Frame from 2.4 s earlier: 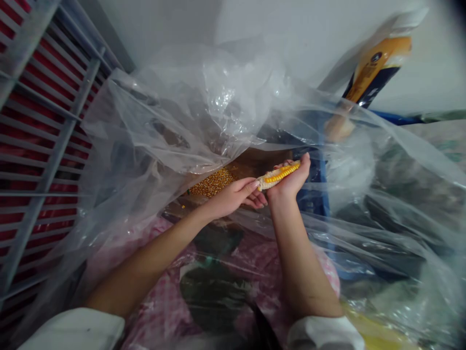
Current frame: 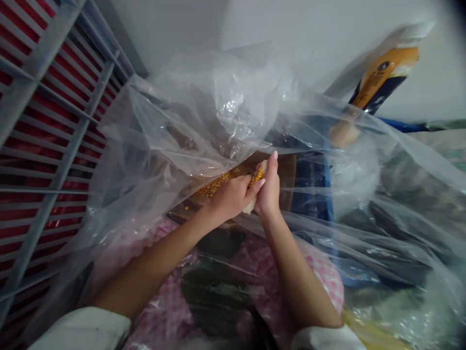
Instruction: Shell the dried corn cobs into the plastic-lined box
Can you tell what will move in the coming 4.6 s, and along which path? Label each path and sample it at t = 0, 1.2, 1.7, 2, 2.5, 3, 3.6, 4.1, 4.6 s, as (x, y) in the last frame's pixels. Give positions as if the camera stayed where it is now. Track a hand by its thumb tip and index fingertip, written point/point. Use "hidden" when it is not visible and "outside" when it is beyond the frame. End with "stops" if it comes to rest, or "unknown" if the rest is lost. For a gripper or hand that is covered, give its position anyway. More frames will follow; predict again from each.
partly shelled thin corn cob: (256, 186) (251, 170) (250, 169) (252, 170) (247, 167) (249, 167) (251, 167) (254, 173) (258, 174)
left hand: (263, 181)/(255, 191) (241, 172)/(252, 198) (242, 169)/(254, 184) (241, 167)/(250, 193) (237, 168)/(247, 178) (241, 170)/(248, 177) (243, 172)/(248, 175) (245, 171)/(252, 182) (249, 169)/(253, 196)
right hand: (278, 155)/(258, 174) (264, 159)/(253, 178) (261, 155)/(254, 171) (274, 152)/(259, 168) (247, 168)/(246, 179) (248, 168)/(248, 175) (250, 166)/(252, 179) (271, 156)/(263, 171) (285, 150)/(272, 159)

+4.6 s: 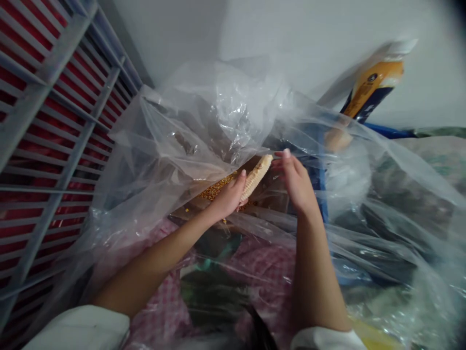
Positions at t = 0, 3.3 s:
left hand: (247, 172)/(251, 198) (247, 178)/(250, 174)

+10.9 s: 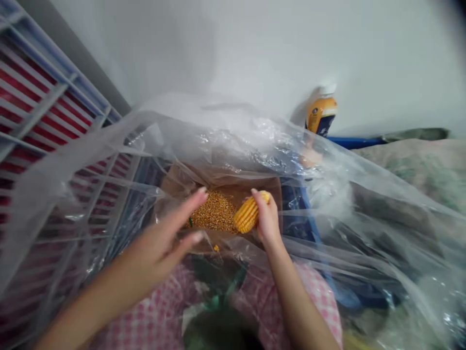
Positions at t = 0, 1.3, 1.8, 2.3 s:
full yellow corn cob: (249, 212) (222, 205) stops
clear plastic sheet: hidden (207, 172) (210, 166) (212, 161)
right hand: (254, 191)/(256, 195) (227, 267)/(235, 219) (254, 182)/(233, 184) (262, 182)/(232, 177)

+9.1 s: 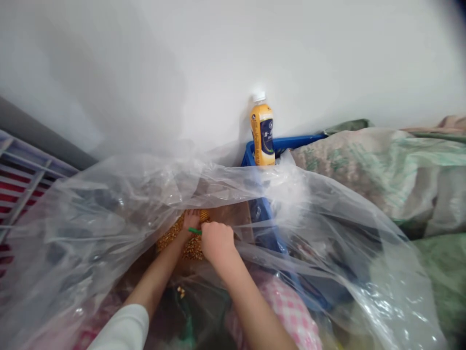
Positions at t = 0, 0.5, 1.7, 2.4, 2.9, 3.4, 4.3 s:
full yellow corn cob: (200, 227) (199, 243) (167, 220) (160, 224) (168, 230) (164, 234) (158, 249)
small green-handled pick tool: (195, 231) (213, 194) (175, 216) (173, 237) (179, 241) (178, 243) (175, 253)
right hand: (208, 234)/(204, 235) (209, 205)/(207, 205) (183, 220)/(180, 215) (175, 239)/(189, 251) (179, 240)/(191, 253) (178, 244)/(189, 255) (175, 256)/(187, 266)

